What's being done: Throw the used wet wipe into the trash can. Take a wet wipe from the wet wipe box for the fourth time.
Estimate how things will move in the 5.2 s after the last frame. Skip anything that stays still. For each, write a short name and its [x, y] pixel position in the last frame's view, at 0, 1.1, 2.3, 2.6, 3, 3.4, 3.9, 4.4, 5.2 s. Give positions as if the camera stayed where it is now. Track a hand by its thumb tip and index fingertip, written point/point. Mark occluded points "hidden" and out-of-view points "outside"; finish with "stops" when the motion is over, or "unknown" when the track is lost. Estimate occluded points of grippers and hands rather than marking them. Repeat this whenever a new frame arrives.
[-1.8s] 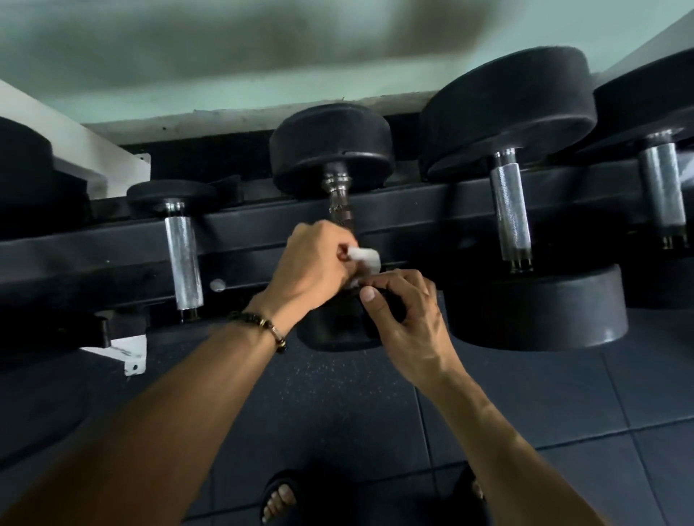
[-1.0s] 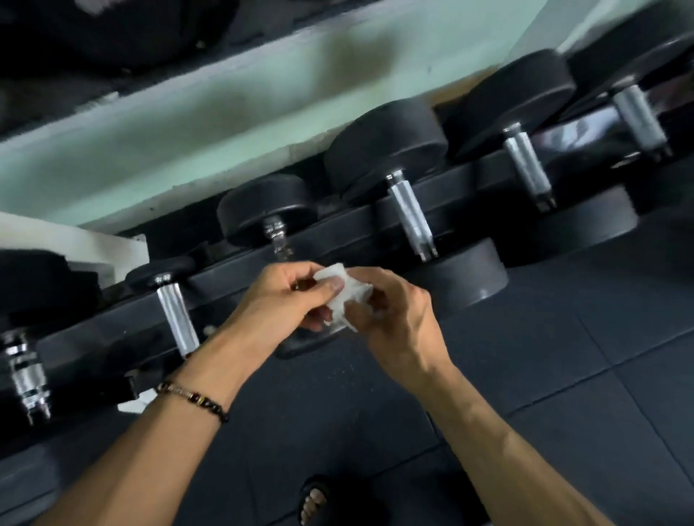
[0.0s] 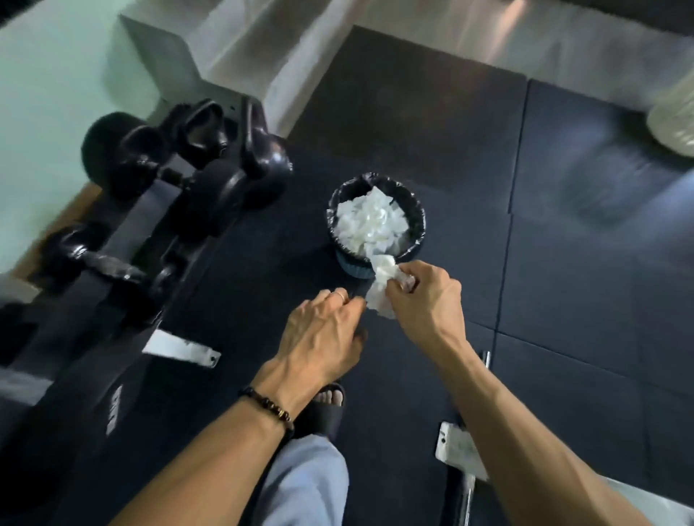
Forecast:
left hand: [367, 321]/[360, 310] [511, 358]/[505, 340] outside outside outside outside outside outside outside
right hand: [398, 280]/[394, 287] [554, 327]/[559, 315] outside outside outside outside outside outside outside

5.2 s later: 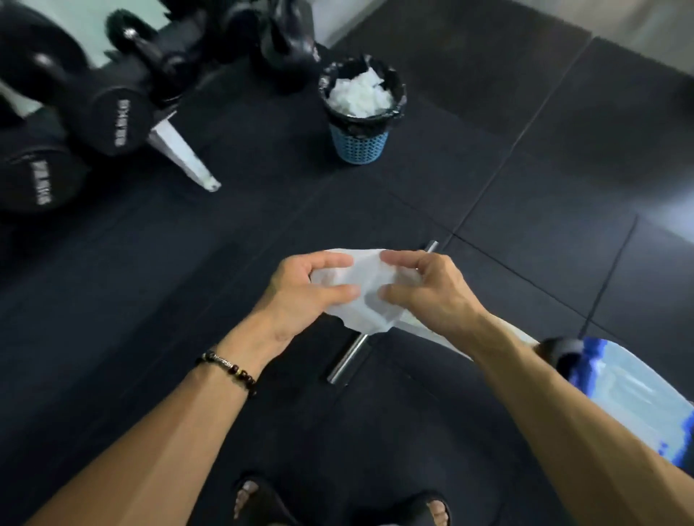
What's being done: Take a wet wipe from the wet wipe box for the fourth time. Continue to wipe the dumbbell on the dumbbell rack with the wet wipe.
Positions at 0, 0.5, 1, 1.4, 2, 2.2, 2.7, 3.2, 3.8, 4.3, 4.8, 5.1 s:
white wet wipe: [367, 289] outside outside outside outside outside outside outside outside outside outside outside
left hand: [359, 287]/[358, 261] outside outside outside outside outside outside outside outside outside outside outside
right hand: [382, 290]/[378, 263] outside outside outside outside outside outside outside outside outside outside outside

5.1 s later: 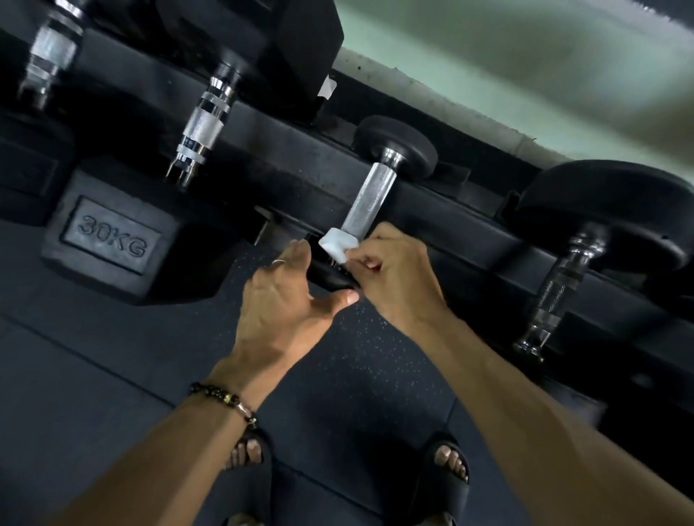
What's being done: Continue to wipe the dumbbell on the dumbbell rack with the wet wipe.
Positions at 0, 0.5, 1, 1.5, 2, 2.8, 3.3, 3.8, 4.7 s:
white wet wipe: [338, 244] [350, 235] [384, 175] [375, 170] [345, 245] [367, 225] [360, 248] [366, 257] [394, 178]
left hand: [357, 291]/[313, 272] [348, 285]/[315, 274] [350, 285]/[305, 278] [350, 284]/[295, 269] [349, 285]/[312, 270] [350, 286]/[310, 267] [351, 287]/[311, 267] [360, 297]/[316, 263] [397, 182]/[389, 172]
right hand: [348, 264]/[345, 255] [353, 244]/[354, 239] [393, 186]/[384, 180] [380, 197]/[378, 177] [351, 262]/[347, 250] [361, 240]/[365, 222] [355, 260]/[356, 246] [370, 261]/[367, 246] [308, 265]/[360, 268]

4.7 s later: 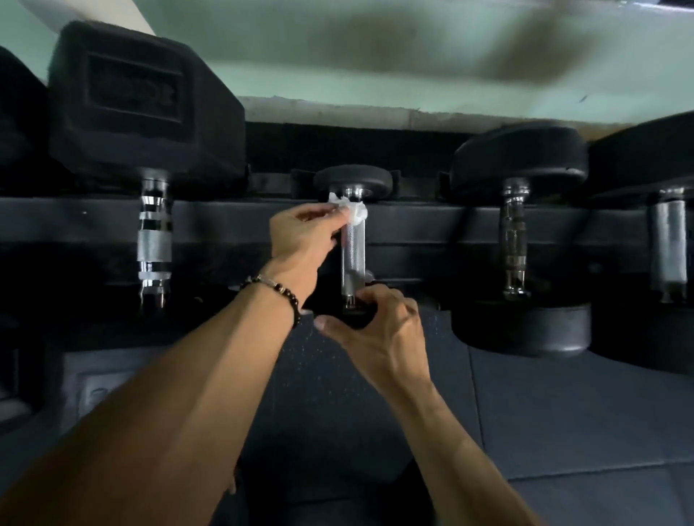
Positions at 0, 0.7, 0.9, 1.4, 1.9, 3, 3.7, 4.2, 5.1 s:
white wet wipe: [349, 210] [362, 221] [365, 200] [364, 259] [373, 281] [362, 277] [360, 245] [381, 284] [376, 216]
left hand: [352, 211]/[343, 207] [370, 222]/[360, 222] [369, 198]/[366, 203] [376, 268]/[362, 271] [375, 294]/[361, 289] [360, 271]/[376, 272] [373, 246]/[369, 235] [374, 300]/[379, 292] [371, 230]/[371, 228]
right hand: [316, 319]/[356, 296] [361, 322]/[384, 303] [360, 323]/[385, 309] [363, 324]/[385, 290] [357, 322]/[385, 305] [354, 323]/[385, 291] [354, 322]/[384, 296] [349, 324]/[381, 309] [345, 323]/[390, 285]

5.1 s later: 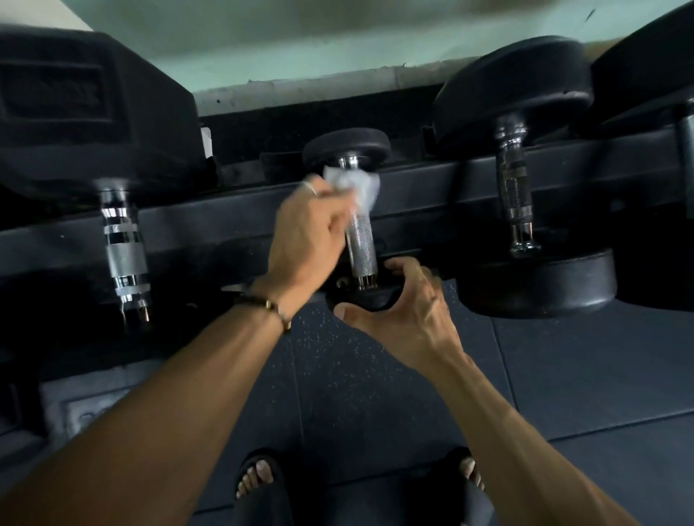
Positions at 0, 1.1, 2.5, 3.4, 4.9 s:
white wet wipe: [355, 188] [370, 247] [145, 263] [117, 292] [127, 288]
left hand: [350, 204]/[352, 202] [361, 259]/[365, 261] [78, 343]/[105, 327] [52, 376]/[62, 353] [61, 379]/[61, 356]
right hand: [337, 309]/[383, 261] [325, 310]/[389, 256] [144, 260]/[144, 249] [164, 296]/[121, 305] [165, 276]/[123, 271]

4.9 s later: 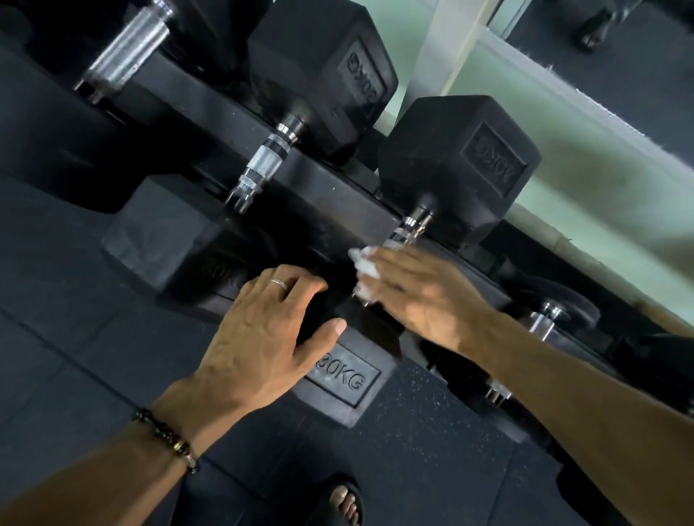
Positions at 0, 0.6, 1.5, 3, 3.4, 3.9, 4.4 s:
white wet wipe: [364, 269] [361, 274] [417, 228] [406, 255] [403, 269] [425, 246] [403, 271]
right hand: [394, 283]/[377, 259] [379, 284]/[375, 277] [416, 224]/[417, 226] [392, 273]/[394, 254] [388, 281]/[382, 266] [408, 263]/[408, 244] [390, 280]/[392, 267]

